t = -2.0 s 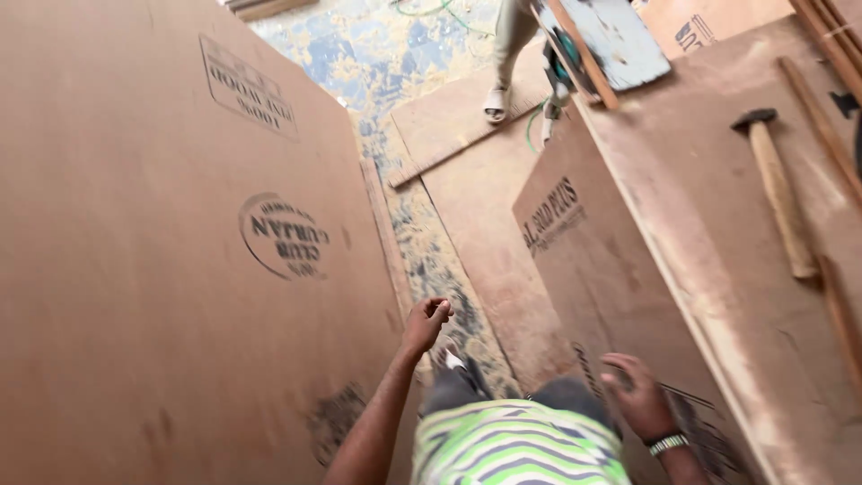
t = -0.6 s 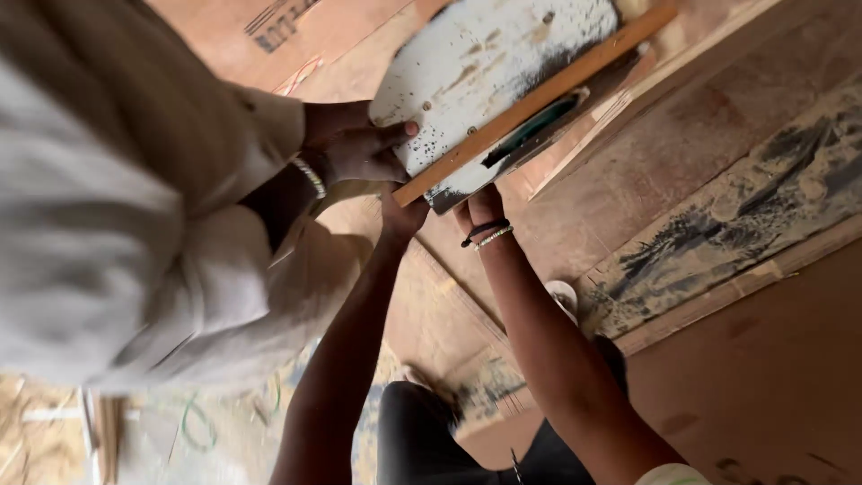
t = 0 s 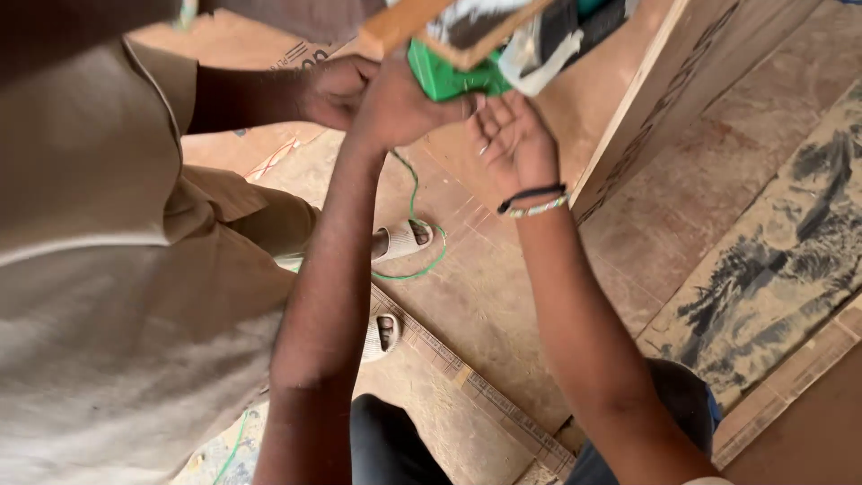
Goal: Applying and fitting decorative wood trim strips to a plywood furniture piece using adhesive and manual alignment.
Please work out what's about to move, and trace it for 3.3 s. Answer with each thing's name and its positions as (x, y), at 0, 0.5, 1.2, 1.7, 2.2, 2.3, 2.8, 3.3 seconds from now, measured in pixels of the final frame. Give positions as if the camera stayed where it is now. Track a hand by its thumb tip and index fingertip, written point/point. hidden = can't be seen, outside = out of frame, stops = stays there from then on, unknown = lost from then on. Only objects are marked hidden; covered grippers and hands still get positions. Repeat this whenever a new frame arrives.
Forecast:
circular saw with white base plate and wooden fence: (505, 24) (555, 6) outside hidden hidden hidden hidden hidden
left hand: (475, 111)/(455, 56) (505, 106)/(498, 57) (517, 82)/(517, 66) (529, 126)/(501, 72) (520, 312)/(490, 284) (572, 389)/(541, 353) outside outside
right hand: (520, 99)/(503, 95) (548, 82)/(523, 71) (540, 93)/(526, 71) (577, 154)/(540, 143) unknown

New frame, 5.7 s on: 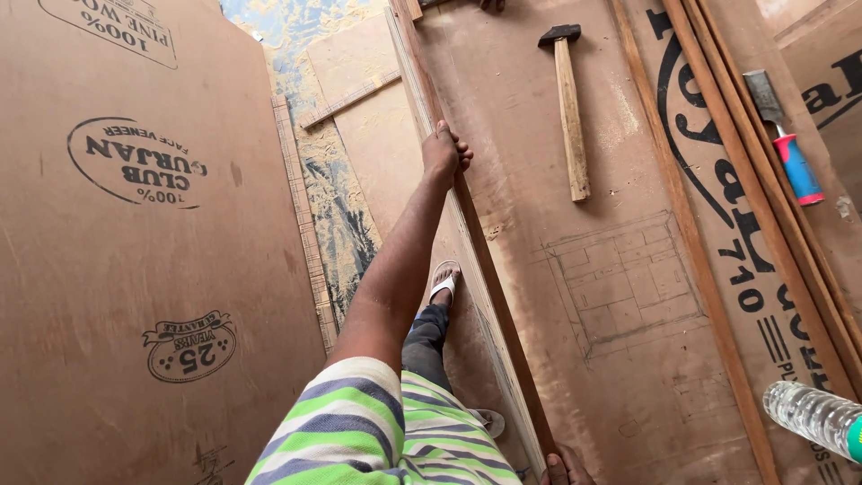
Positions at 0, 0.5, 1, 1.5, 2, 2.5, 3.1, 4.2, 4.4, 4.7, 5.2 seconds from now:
long thin wooden trim strip: (470, 222) (461, 211) (466, 223) (461, 207) (462, 183) (473, 179) (475, 194) (475, 183) (470, 174) (463, 151) (462, 137)
left hand: (440, 120)/(454, 137) (427, 99)/(440, 119) (425, 101)/(440, 113) (448, 151)/(461, 167) (449, 131)/(462, 149) (456, 114)/(466, 131) (499, 208)/(479, 169) (496, 205)/(483, 211) (490, 195)/(478, 201) (488, 184)/(475, 191) (482, 176)/(471, 181)

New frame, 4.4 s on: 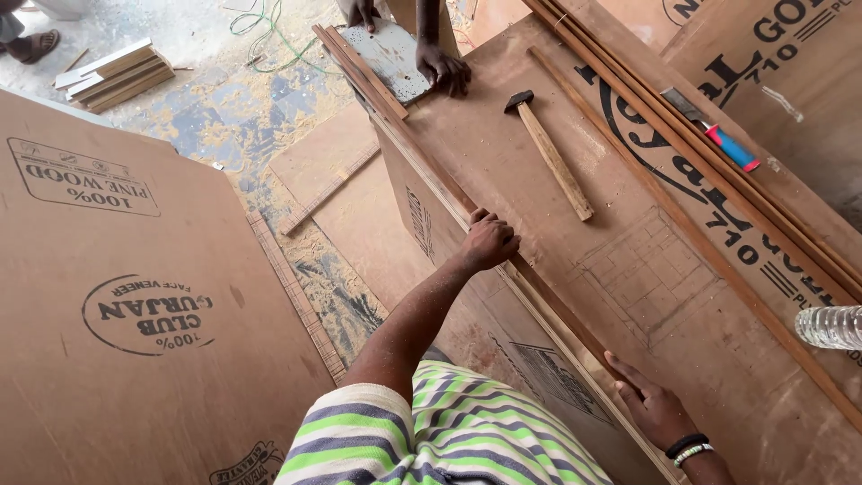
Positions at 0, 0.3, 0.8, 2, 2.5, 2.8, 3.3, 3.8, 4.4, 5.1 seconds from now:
long thin wooden trim strip: (482, 225) (469, 206) (463, 193) (437, 159) (425, 146) (422, 135) (421, 136) (411, 122) (419, 136) (404, 124)
left hand: (518, 237)/(506, 245) (512, 229)/(501, 237) (505, 223)/(495, 231) (482, 195)/(469, 202) (470, 180)/(459, 187) (468, 170)/(459, 177) (481, 185)/(461, 194) (470, 179)/(450, 183) (466, 175)/(447, 177) (458, 168)/(436, 169)
right hand: (619, 385)/(613, 353) (610, 372)/(605, 344) (602, 365)/(599, 338) (574, 325)/(571, 301) (559, 307)/(557, 284) (554, 297)/(554, 277) (546, 294)/(546, 274) (534, 283)/(534, 261) (579, 314)/(585, 347) (565, 304)/(570, 339)

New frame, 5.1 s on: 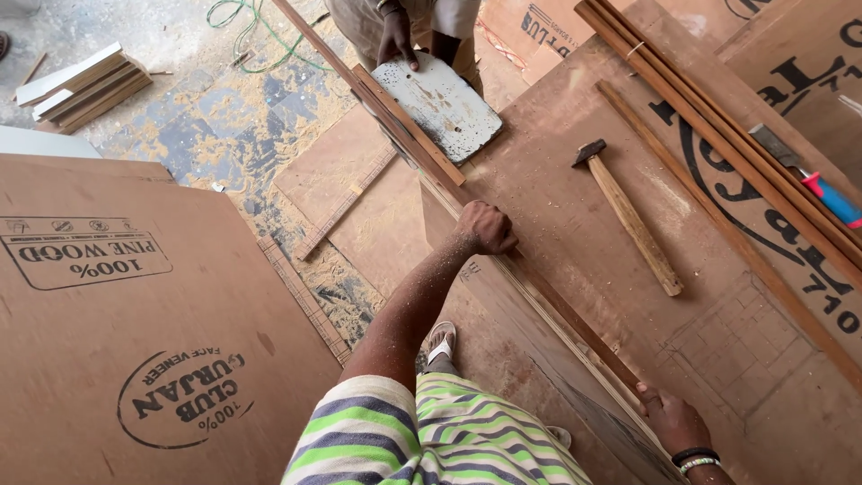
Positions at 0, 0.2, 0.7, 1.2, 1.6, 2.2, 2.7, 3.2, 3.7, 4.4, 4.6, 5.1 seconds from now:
long thin wooden trim strip: (447, 186) (444, 187) (439, 181) (435, 172) (424, 167) (425, 154) (403, 136) (383, 103) (371, 85) (365, 77) (376, 70) (412, 170)
left hand: (512, 234)/(489, 238) (509, 234)/(486, 237) (505, 231)/(481, 233) (504, 224)/(482, 232) (497, 220)/(484, 218) (524, 269)/(520, 281) (520, 243)/(517, 265) (508, 213)/(503, 235) (500, 201)/(498, 221) (487, 195)/(487, 212) (501, 203)/(499, 215) (496, 278)/(491, 260)
right hand: (645, 382)/(649, 415) (639, 379)/(645, 415) (630, 375)/(636, 411) (626, 360)/(629, 396) (623, 361)/(632, 398) (603, 339)/(610, 374) (588, 322)/(593, 352) (576, 292)/(580, 319) (564, 277)/(571, 305) (548, 267)/(558, 289) (567, 277)/(567, 300) (633, 384)/(626, 399)

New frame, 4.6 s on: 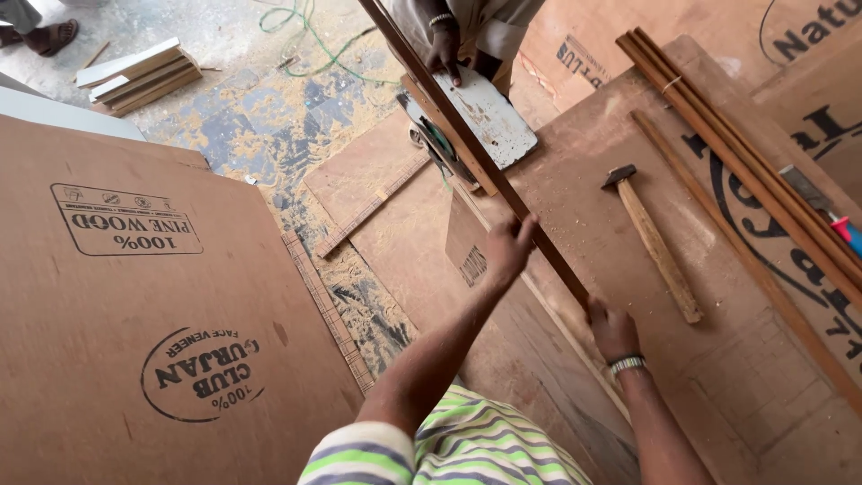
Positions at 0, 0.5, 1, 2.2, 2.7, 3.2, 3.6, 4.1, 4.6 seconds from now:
long thin wooden trim strip: (428, 84) (455, 177) (557, 297) outside (613, 388) (602, 377) (605, 377) (595, 368) (600, 367)
left hand: (535, 219)/(531, 231) (531, 283)/(527, 265) (660, 453)/(632, 432) outside outside/(696, 461) (614, 373)/(615, 376) (597, 363)/(613, 370) (573, 328)/(587, 340) (571, 320)/(585, 333)
right hand: (593, 299)/(591, 323) (653, 415)/(644, 430) (643, 475)/(634, 453) outside outside outside outside outside outside

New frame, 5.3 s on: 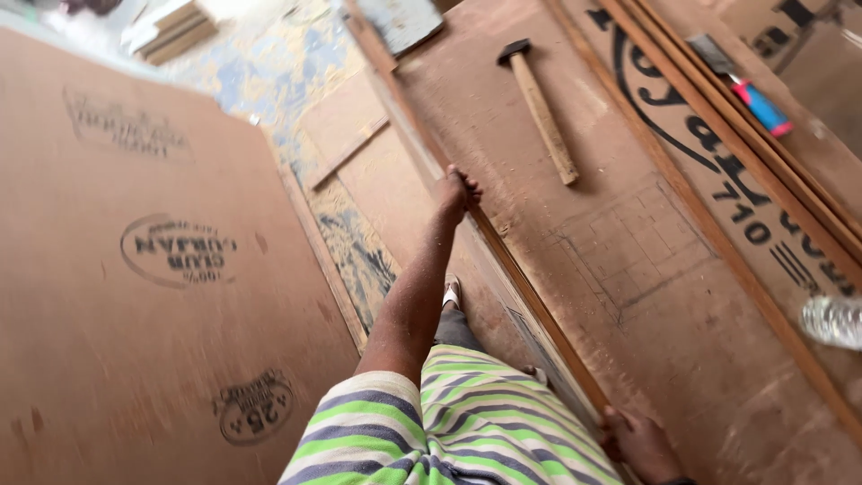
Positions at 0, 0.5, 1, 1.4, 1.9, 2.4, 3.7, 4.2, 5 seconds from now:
long thin wooden trim strip: (471, 205) (474, 199) (466, 188) (467, 184) (465, 188) (454, 173) (439, 155) (435, 145) (436, 143)
left hand: (451, 164)/(464, 177) (439, 139)/(454, 152) (435, 134)/(449, 146) (436, 129)/(449, 142) (431, 126)/(443, 138) (421, 112)/(435, 124) (408, 95)/(421, 108) (404, 87)/(418, 99) (406, 98)/(399, 95)
right hand: (608, 405)/(603, 426) (627, 403)/(624, 438) (618, 388)/(619, 419) (614, 382)/(614, 418) (608, 384)/(604, 414) (590, 360)/(588, 394) (566, 344)/(563, 376) (562, 330)/(559, 362) (560, 316)/(560, 348)

